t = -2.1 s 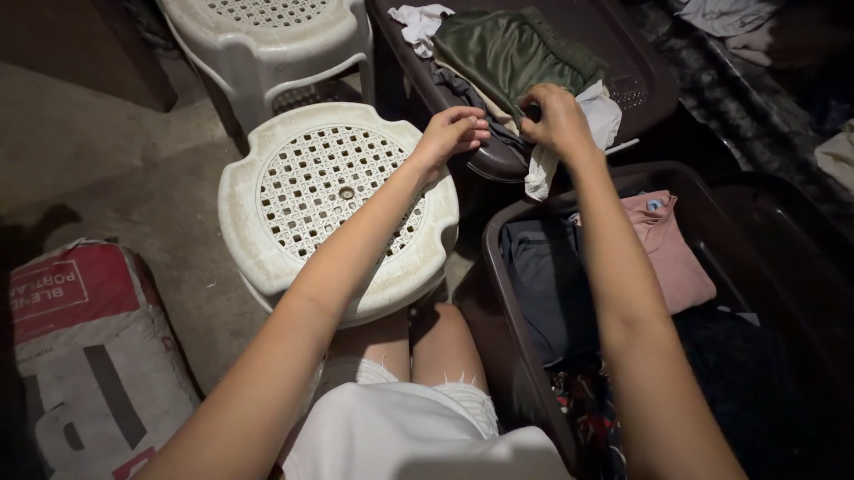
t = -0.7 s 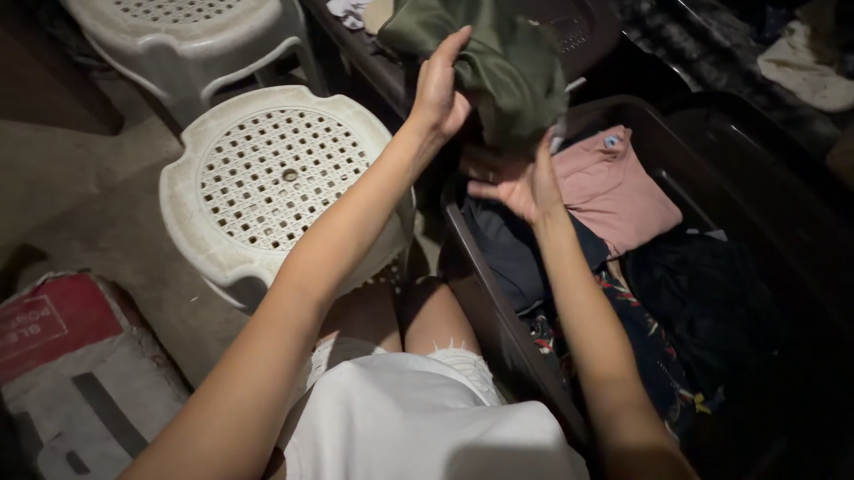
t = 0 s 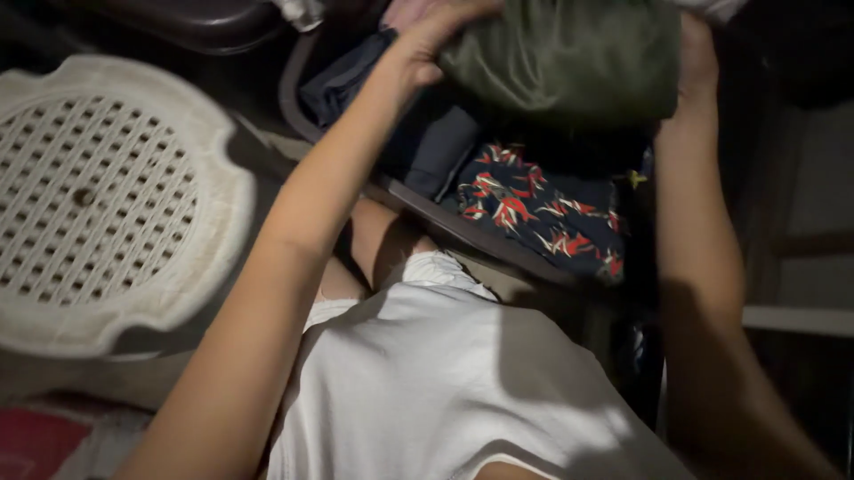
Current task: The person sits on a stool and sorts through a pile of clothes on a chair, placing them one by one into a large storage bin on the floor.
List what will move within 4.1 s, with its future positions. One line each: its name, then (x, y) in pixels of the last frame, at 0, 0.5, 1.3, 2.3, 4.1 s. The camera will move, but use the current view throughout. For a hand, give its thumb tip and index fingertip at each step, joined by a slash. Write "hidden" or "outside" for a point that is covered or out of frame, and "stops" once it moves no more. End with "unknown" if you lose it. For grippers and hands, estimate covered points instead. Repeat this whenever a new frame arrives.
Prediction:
olive green satin shorts: (567, 60) (556, 197) (540, 198) (506, 207) (506, 207)
beige shorts with white lining: outside outside outside outside (699, 4)
left hand: (468, 22)/(496, 1) (520, 180)/(521, 147) (501, 214)/(556, 176) (253, 23)/outside outside
right hand: (672, 4)/(651, 13) (625, 207)/(624, 194) (552, 242)/(561, 177) (310, 28)/(308, 11) outside

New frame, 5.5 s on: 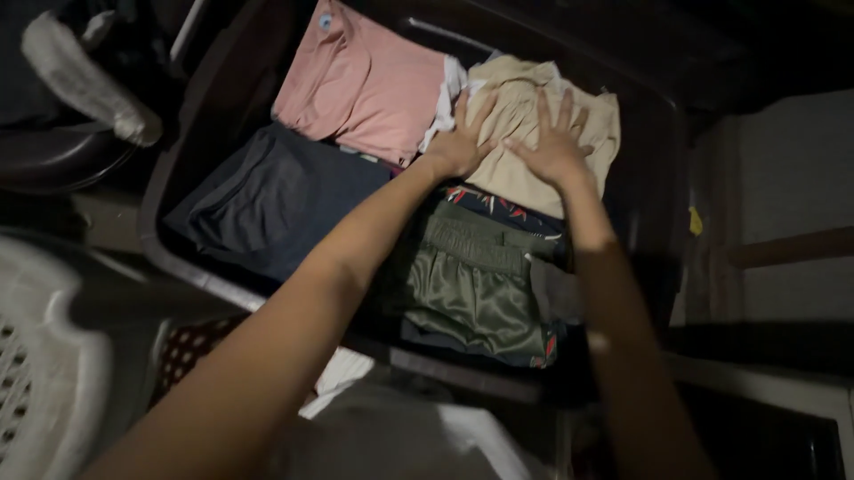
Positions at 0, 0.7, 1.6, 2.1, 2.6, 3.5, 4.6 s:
beige shorts with white lining: (540, 131) (512, 163) stops
dark gray shorts: outside outside outside (110, 69) (509, 79) (524, 132) (503, 149)
left hand: (496, 145)/(492, 94) (379, 189)/(390, 143) outside outside (442, 117)/(430, 88) (500, 164)/(494, 64) (476, 185)/(487, 107)
right hand: (502, 143)/(540, 87) (457, 120)/(475, 74) outside (126, 188)/(9, 131) (616, 143)/(601, 114) (521, 151)/(550, 97) (501, 158)/(546, 93)

